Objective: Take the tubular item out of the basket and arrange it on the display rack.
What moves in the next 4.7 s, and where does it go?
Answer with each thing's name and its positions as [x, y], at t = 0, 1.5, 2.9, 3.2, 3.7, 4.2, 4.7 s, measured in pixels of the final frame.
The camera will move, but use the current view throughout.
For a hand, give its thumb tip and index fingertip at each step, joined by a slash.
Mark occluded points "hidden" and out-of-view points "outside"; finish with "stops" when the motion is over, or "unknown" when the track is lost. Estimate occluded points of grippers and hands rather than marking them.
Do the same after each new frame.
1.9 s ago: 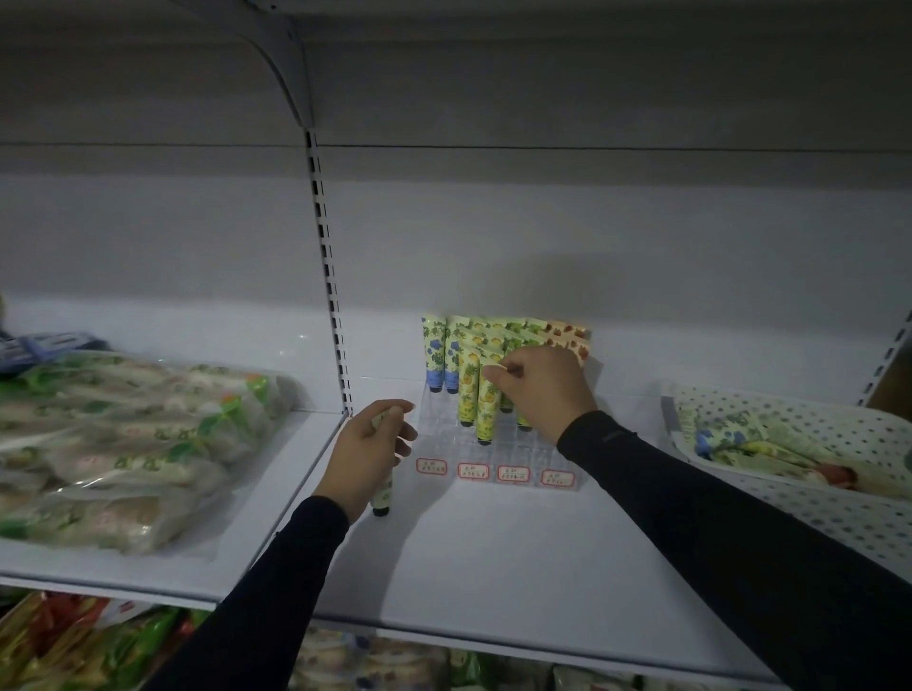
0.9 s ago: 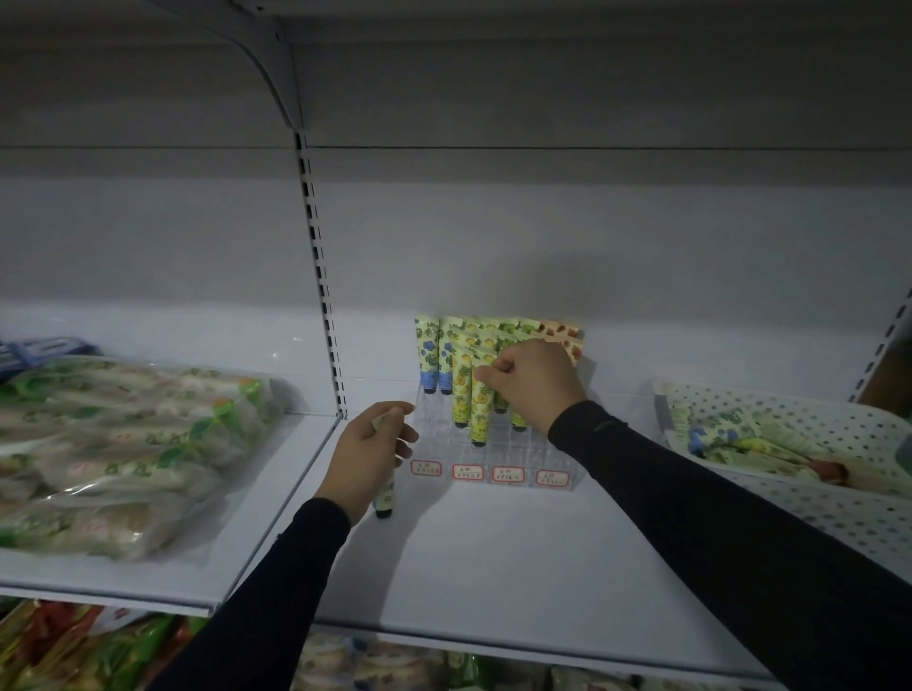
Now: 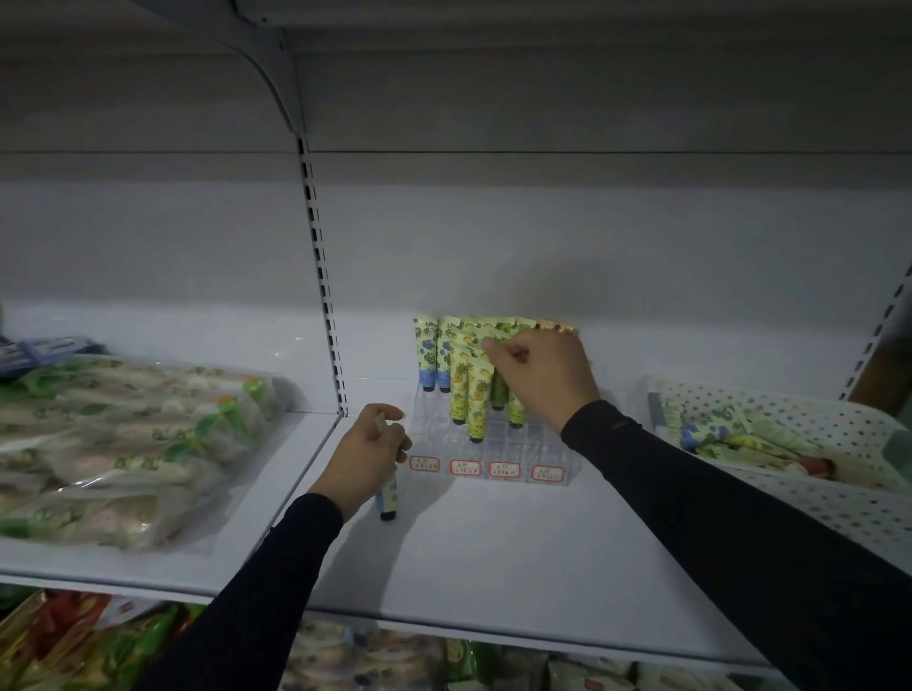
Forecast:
blueberry patterned cream tube: [388, 482] [473, 404] [427, 333] [435, 353] [441, 365] stops
left hand: [395, 428]/[406, 418] [485, 446]/[459, 419] [429, 432]/[401, 399] [451, 461]/[437, 424] [452, 467]/[433, 434] stops
right hand: [487, 336]/[511, 376] [493, 376]/[493, 377] [434, 294]/[442, 307] [434, 309]/[447, 326] [435, 323]/[448, 340] [441, 326]/[451, 340] [452, 324]/[457, 332]

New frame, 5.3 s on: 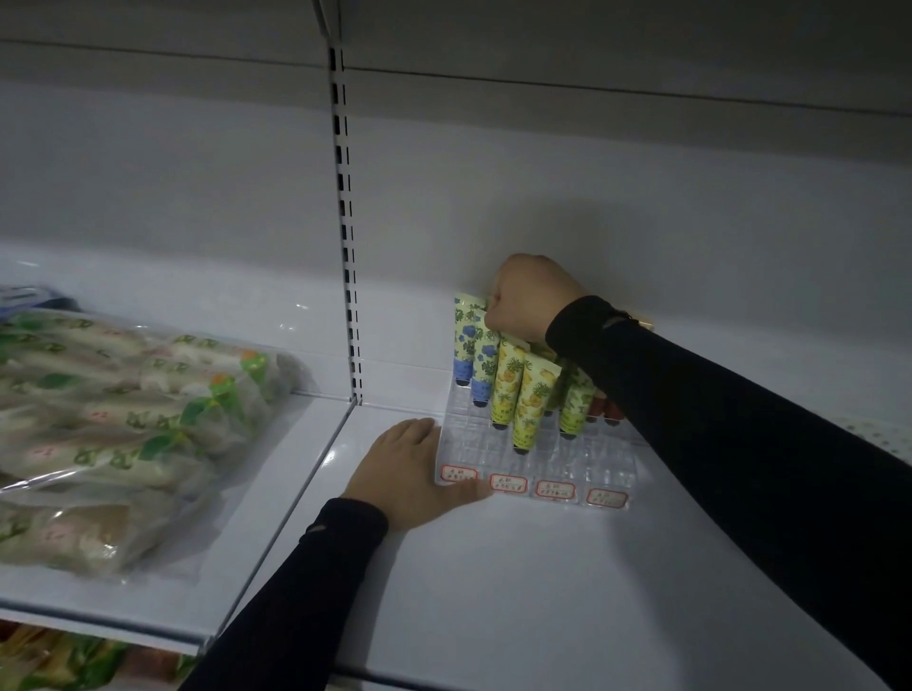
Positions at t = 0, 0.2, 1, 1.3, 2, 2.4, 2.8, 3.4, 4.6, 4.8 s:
red strawberry cream tube: hidden hidden hidden hidden hidden hidden [898, 496] [911, 484] outside [848, 384]
green patterned cream tube: hidden hidden hidden hidden hidden hidden hidden hidden [848, 355] [792, 366]
red strawberry cream tube: hidden hidden hidden hidden hidden hidden hidden outside [825, 334] [769, 345]
left hand: [490, 480]/[463, 432] [489, 482]/[463, 429] [491, 480]/[463, 434] [478, 461]/[442, 427] [898, 467]/[833, 399] outside/[870, 487] outside/[865, 513] outside/[901, 508] [876, 381]/[852, 381] [823, 395]/[802, 387]
right hand: [506, 308]/[514, 308] [502, 313]/[518, 312] [493, 287]/[528, 299] [602, 252]/[620, 293] outside outside/[903, 481] [910, 514]/[889, 500] outside outside [887, 339]/[848, 326]

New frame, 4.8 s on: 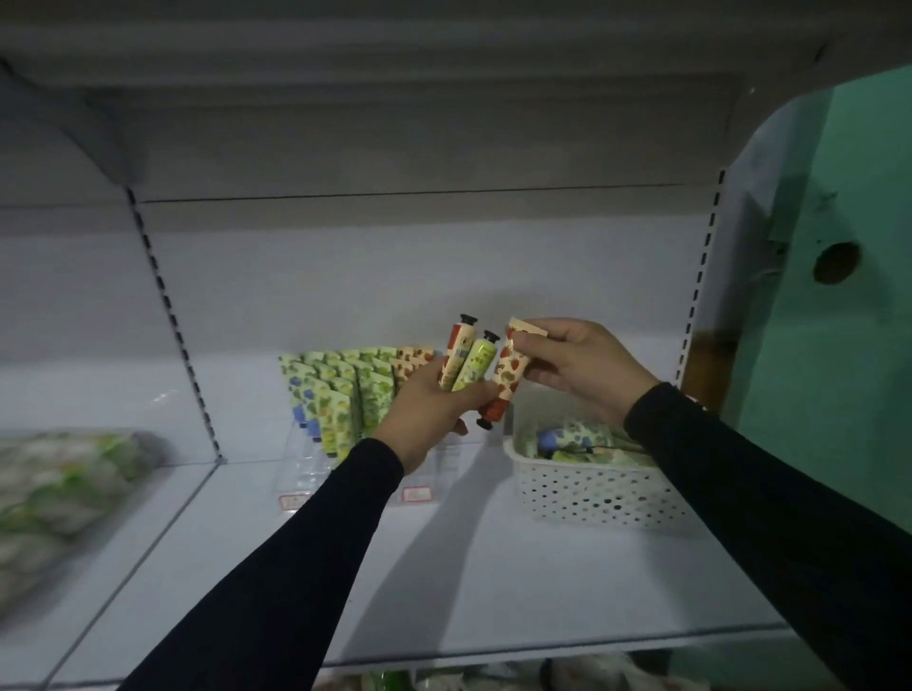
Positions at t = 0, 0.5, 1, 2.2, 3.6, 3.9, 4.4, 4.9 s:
red strawberry cream tube: [509, 372] [412, 379] [405, 398] [399, 408] hidden hidden hidden hidden
green patterned cream tube: [475, 366] [346, 389] [271, 424] [275, 432] [362, 432] [386, 433] [380, 425] [363, 479]
red strawberry cream tube: [457, 355] [331, 378] [255, 419] [258, 426] [344, 418] [346, 413] [313, 398] [333, 418]
left hand: [493, 382]/[487, 379] [368, 396]/[363, 394] [292, 426]/[285, 433] [295, 435]/[289, 441] [383, 456]/[370, 445] [389, 447]/[381, 432] [358, 418]/[345, 427] [363, 439]/[348, 455]
right hand: [516, 338]/[505, 333] [428, 345]/[423, 348] [410, 367]/[413, 376] [401, 374]/[411, 387] [370, 403]/[376, 410] [409, 401]/[405, 404] [407, 424]/[406, 445] [369, 433]/[373, 434]

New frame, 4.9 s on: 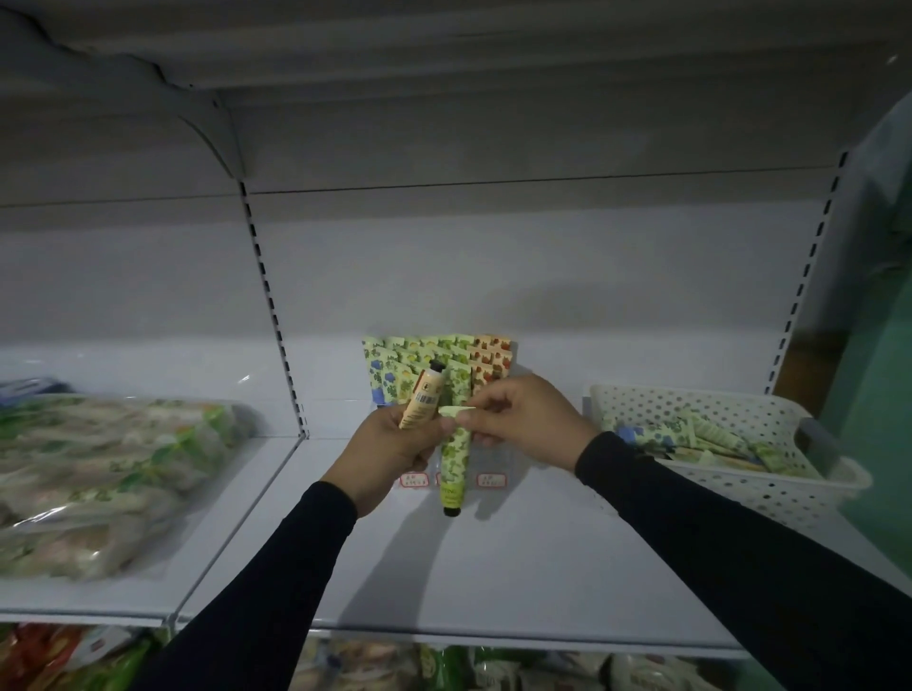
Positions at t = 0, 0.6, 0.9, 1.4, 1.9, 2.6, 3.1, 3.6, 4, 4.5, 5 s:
green patterned cream tube: [455, 459] [451, 385] [441, 370] [442, 379] [441, 396] stops
red strawberry cream tube: [423, 399] [347, 425] [349, 423] [368, 344] [386, 345] [385, 348] [378, 344] [389, 334] [462, 366] [469, 369] [503, 409]
left hand: [450, 421]/[435, 436] [359, 432]/[350, 459] [359, 427]/[354, 451] [399, 345]/[380, 371] [421, 352]/[406, 369] [419, 353]/[407, 368] [402, 343]/[397, 366] [402, 337]/[411, 347] [473, 375]/[472, 394] [456, 362]/[448, 349] [495, 376]/[498, 376]
right hand: [457, 416]/[460, 417] [465, 356]/[472, 366] [452, 333]/[456, 350] [444, 339]/[449, 353] [443, 360]/[448, 376] [447, 363]/[453, 373] [439, 357]/[461, 377] [464, 332]/[489, 365] [464, 320]/[468, 352] [499, 377]/[494, 359] [500, 366]/[496, 364]

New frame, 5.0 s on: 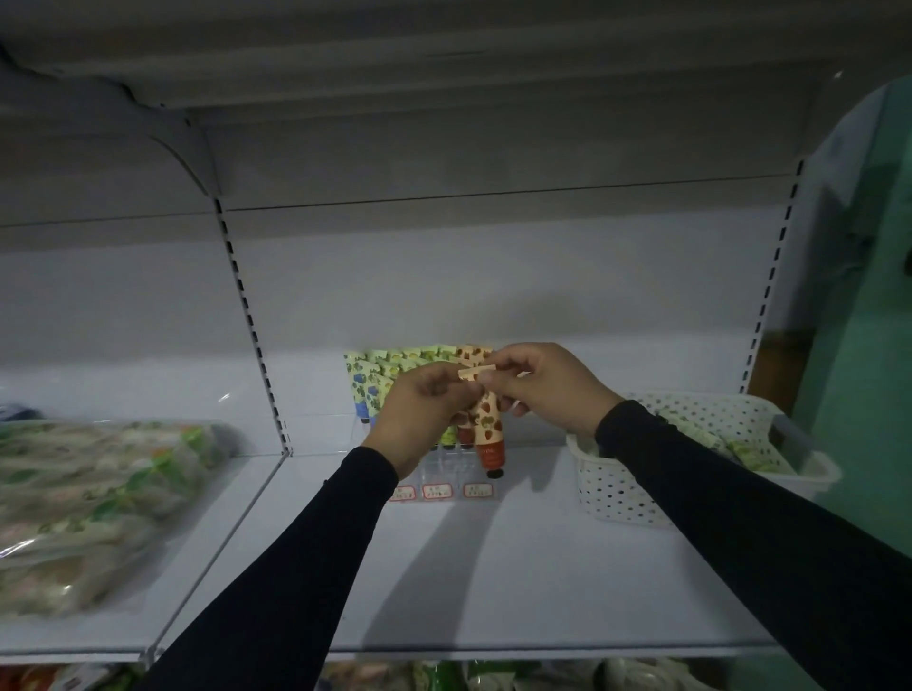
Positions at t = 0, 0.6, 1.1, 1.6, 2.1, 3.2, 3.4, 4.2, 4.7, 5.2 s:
red strawberry cream tube: [486, 419] [494, 400] [488, 398] [486, 405] stops
blueberry patterned cream tube: hidden hidden hidden hidden hidden hidden hidden hidden [688, 439] [692, 397]
blueberry patterned cream tube: hidden hidden hidden hidden hidden hidden hidden hidden [660, 438] [649, 370]
left hand: [478, 387]/[480, 386] [472, 457]/[468, 450] [482, 567]/[468, 514] [482, 566]/[468, 512] [481, 566]/[469, 511] [482, 564]/[470, 515] [503, 528]/[490, 485] [649, 427]/[633, 419] [647, 448]/[642, 434] [657, 377]/[648, 380]
right hand: [482, 376]/[478, 375] [500, 364]/[499, 378] [494, 361]/[504, 385] [488, 375]/[501, 399] [484, 370]/[498, 383] [508, 353]/[530, 385] [546, 366]/[545, 369] [690, 425]/[685, 409] [690, 434]/[682, 421] [687, 393]/[701, 400]

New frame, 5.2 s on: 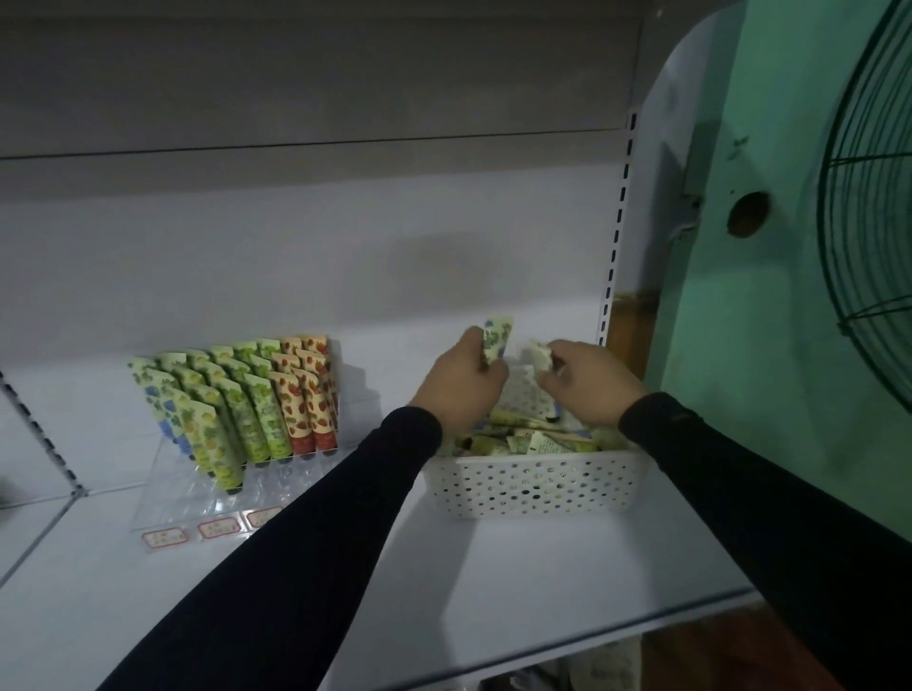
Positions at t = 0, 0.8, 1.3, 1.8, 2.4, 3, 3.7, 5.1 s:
blueberry patterned cream tube: [543, 373] [420, 362] [340, 407] [216, 428] [117, 397] [137, 417] [152, 414] [83, 432]
blueberry patterned cream tube: [493, 350] [372, 389] [293, 436] [154, 471] [30, 532] [40, 534] [39, 535] [120, 480]
left hand: [502, 357]/[492, 361] [411, 399]/[403, 401] [333, 441]/[326, 440] [196, 465]/[193, 475] [52, 524]/[55, 538] [60, 527]/[60, 545] [60, 530]/[61, 548] [141, 487]/[152, 483]
right hand: [537, 370]/[552, 375] [423, 310]/[432, 334] [347, 352]/[341, 361] [222, 381]/[224, 387] [109, 341]/[149, 353] [129, 371]/[159, 388] [148, 373]/[174, 381] [130, 433]/[138, 438]

